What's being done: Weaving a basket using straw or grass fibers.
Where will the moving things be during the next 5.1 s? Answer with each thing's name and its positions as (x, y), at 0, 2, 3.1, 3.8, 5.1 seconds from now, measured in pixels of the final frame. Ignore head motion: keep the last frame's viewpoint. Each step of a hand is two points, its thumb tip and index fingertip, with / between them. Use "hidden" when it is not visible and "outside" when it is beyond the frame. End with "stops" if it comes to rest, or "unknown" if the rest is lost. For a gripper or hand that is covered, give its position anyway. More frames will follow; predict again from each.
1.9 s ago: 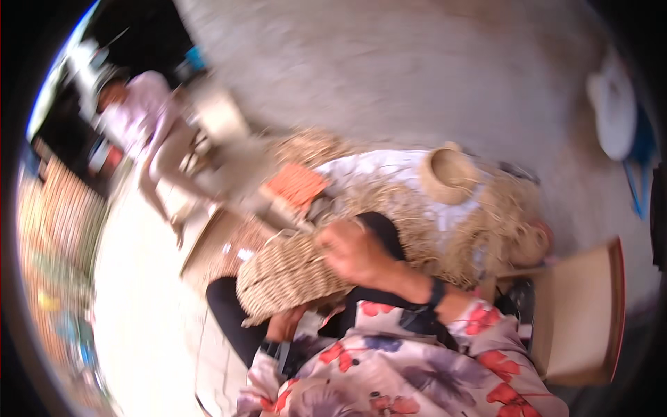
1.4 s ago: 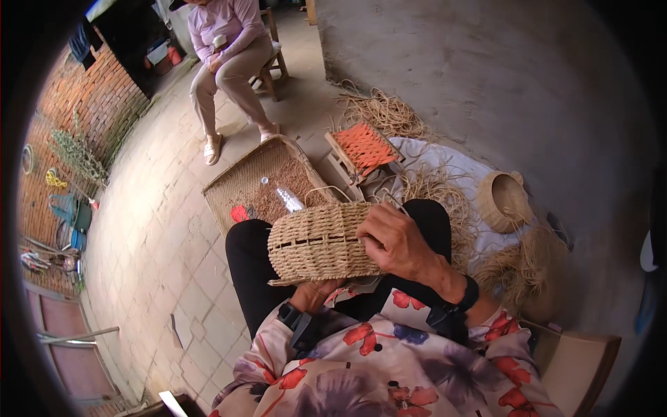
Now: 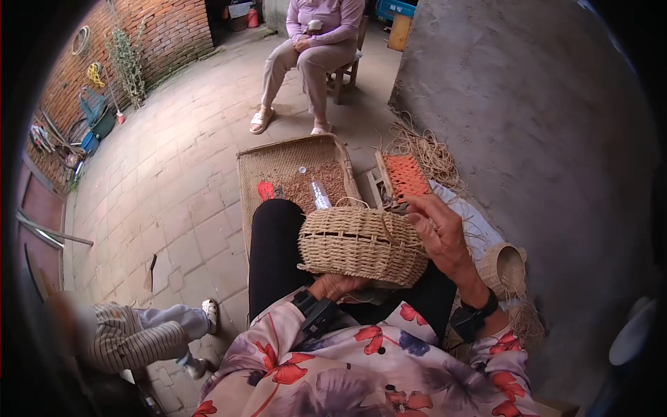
long twisted straw cord: (404, 208) (439, 251) (374, 239) (429, 254) (429, 255)
left hand: (360, 256)/(374, 251) (350, 244)/(368, 243) (359, 262)/(358, 255) (339, 211)/(345, 225) (331, 213)/(334, 228)
right hand: (404, 222)/(407, 200) (383, 245)/(385, 241) (386, 234)/(389, 232) (438, 260)/(439, 257) (429, 236)/(434, 243)

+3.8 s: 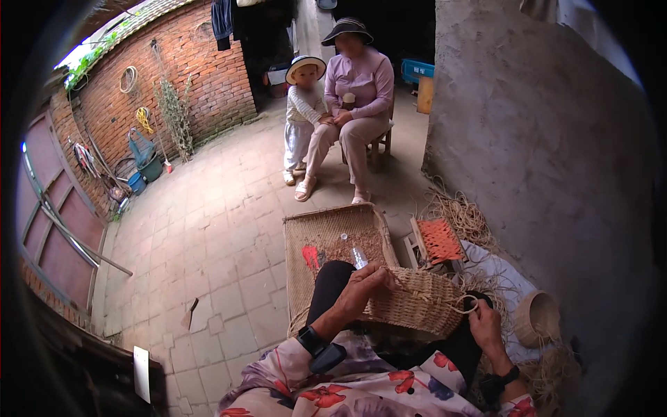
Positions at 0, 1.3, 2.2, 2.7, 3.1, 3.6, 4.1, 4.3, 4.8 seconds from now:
left hand: (384, 270)/(388, 282) (376, 273)/(379, 286) (377, 273)/(379, 286) (377, 273)/(378, 288) (376, 272)/(374, 289) (343, 261)/(348, 278) (338, 261)/(335, 256) (390, 291)/(380, 288) (388, 287)/(382, 289)
right hand: (469, 311)/(470, 308) (461, 290)/(466, 296) (461, 290)/(462, 298) (461, 288)/(463, 298) (461, 287)/(463, 298) (503, 279)/(510, 287) (484, 300)/(489, 300) (458, 310)/(468, 311) (453, 312)/(461, 315)

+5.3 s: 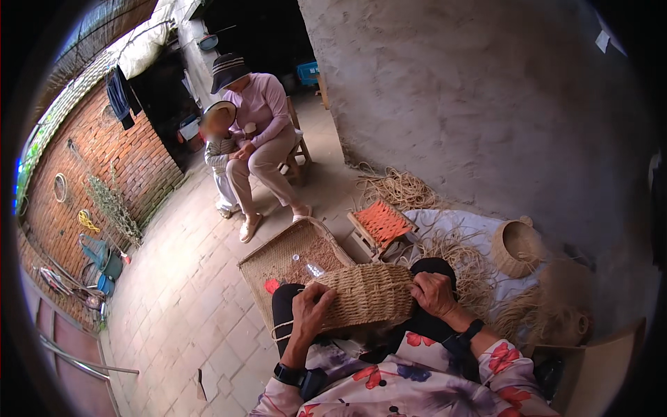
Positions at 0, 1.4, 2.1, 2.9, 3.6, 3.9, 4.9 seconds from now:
long twisted straw cord: (281, 329) (287, 293) (274, 308) (236, 316) (286, 294) (281, 276) (325, 272)
left hand: (332, 293)/(329, 294) (263, 294)/(257, 297) (327, 296)/(323, 294) (167, 323)/(165, 319) (273, 284)/(271, 281) (309, 310)/(303, 303) (328, 320)/(332, 306)
right hand: (407, 288)/(420, 286) (411, 290)/(422, 287) (413, 286)/(419, 284) (414, 286)/(420, 286) (414, 284)/(418, 284) (415, 281)/(417, 279) (338, 247)/(325, 255)

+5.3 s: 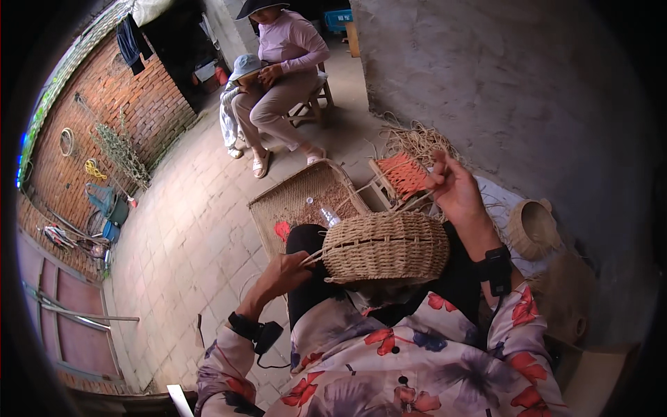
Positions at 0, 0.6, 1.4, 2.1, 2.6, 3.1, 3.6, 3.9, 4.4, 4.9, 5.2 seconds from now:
large woven straw basket: (386, 248) (382, 248) (363, 262) (379, 248) (376, 247) (371, 246) (370, 246) (366, 246) (370, 244) (377, 245) (376, 245)
long twisted straw cord: (401, 204) (506, 167) (421, 211) (422, 228) (432, 224) (430, 220) (430, 217) (411, 215) (415, 218) (428, 228) (428, 231)
left hand: (307, 269)/(306, 257) (360, 278)/(372, 278) (387, 300)/(392, 286) (382, 290)/(393, 279) (373, 294)/(389, 283) (385, 287)/(394, 277) (394, 281)/(402, 269) (393, 282)/(403, 265) (394, 280)/(400, 263) (372, 249)/(389, 241) (376, 257)/(391, 247)
right hand: (449, 155)/(437, 155) (501, 177)/(493, 173) (439, 225)/(433, 227) (436, 257)/(436, 249) (435, 251)/(434, 242) (427, 245)/(426, 240) (429, 242)/(430, 241) (412, 230)/(410, 220) (420, 228)/(416, 221) (421, 239)/(419, 232) (419, 237)/(418, 234)

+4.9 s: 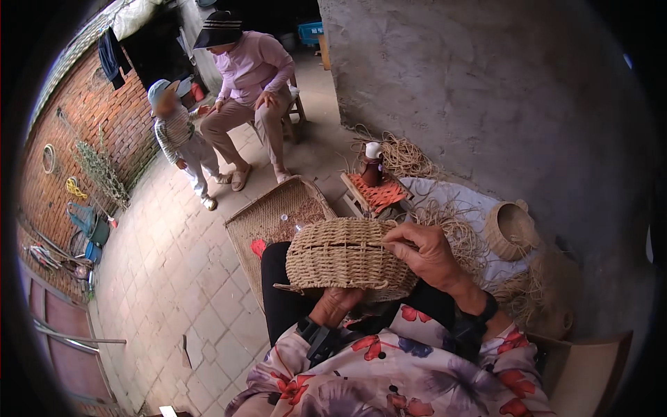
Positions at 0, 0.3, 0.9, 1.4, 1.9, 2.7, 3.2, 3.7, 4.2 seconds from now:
long twisted straw cord: (396, 236) (397, 238) (383, 197) (368, 220) (386, 225) (343, 216) (360, 229) (347, 225) (335, 250)
left hand: (346, 260)/(362, 250) (351, 266)/(365, 256) (355, 278)/(360, 263) (350, 271)/(361, 257) (368, 269)/(385, 255) (338, 260)/(363, 248) (355, 271)/(373, 263) (352, 249)/(359, 238) (262, 222)/(265, 244)
right hand: (390, 246)/(388, 240) (389, 245)/(388, 241) (383, 240)/(379, 237) (377, 250)/(369, 244) (385, 246)/(385, 245) (344, 224)/(350, 220) (368, 232)/(365, 223) (348, 230)/(354, 219) (359, 288)/(365, 286)

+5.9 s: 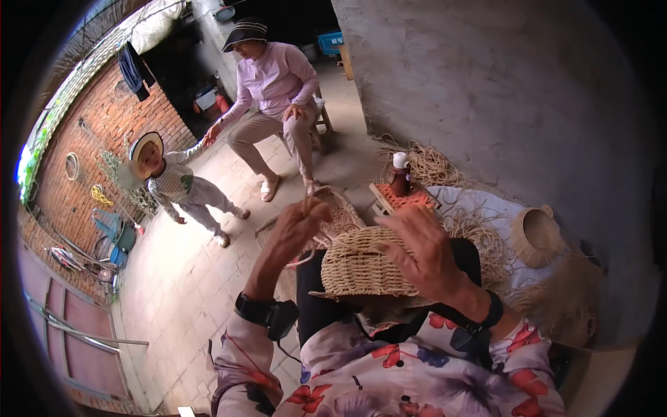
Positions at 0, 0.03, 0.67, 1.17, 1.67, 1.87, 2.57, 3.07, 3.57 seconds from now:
large woven straw basket: (380, 264) (380, 264) (380, 264) (382, 257) (380, 265) (377, 265) (372, 264) (362, 262) (360, 263)
long twisted straw cord: (307, 224) (317, 208) (488, 187) (352, 266) (417, 251) (418, 276) (380, 279) (371, 287) (371, 286)
left hand: (317, 211)/(322, 225) (327, 216)/(331, 229) (377, 315)/(384, 318) (369, 273)/(383, 262) (379, 279)/(391, 268) (372, 272)/(390, 267) (378, 283)/(388, 269) (376, 286)/(381, 266) (384, 290)/(387, 267)
right hand: (385, 255)/(389, 226) (376, 250)/(379, 223) (504, 108)/(499, 102) (386, 240)/(387, 233) (446, 192)/(444, 187) (467, 184)/(469, 184) (392, 248)/(393, 244) (380, 253)/(376, 249) (380, 256)/(380, 249)

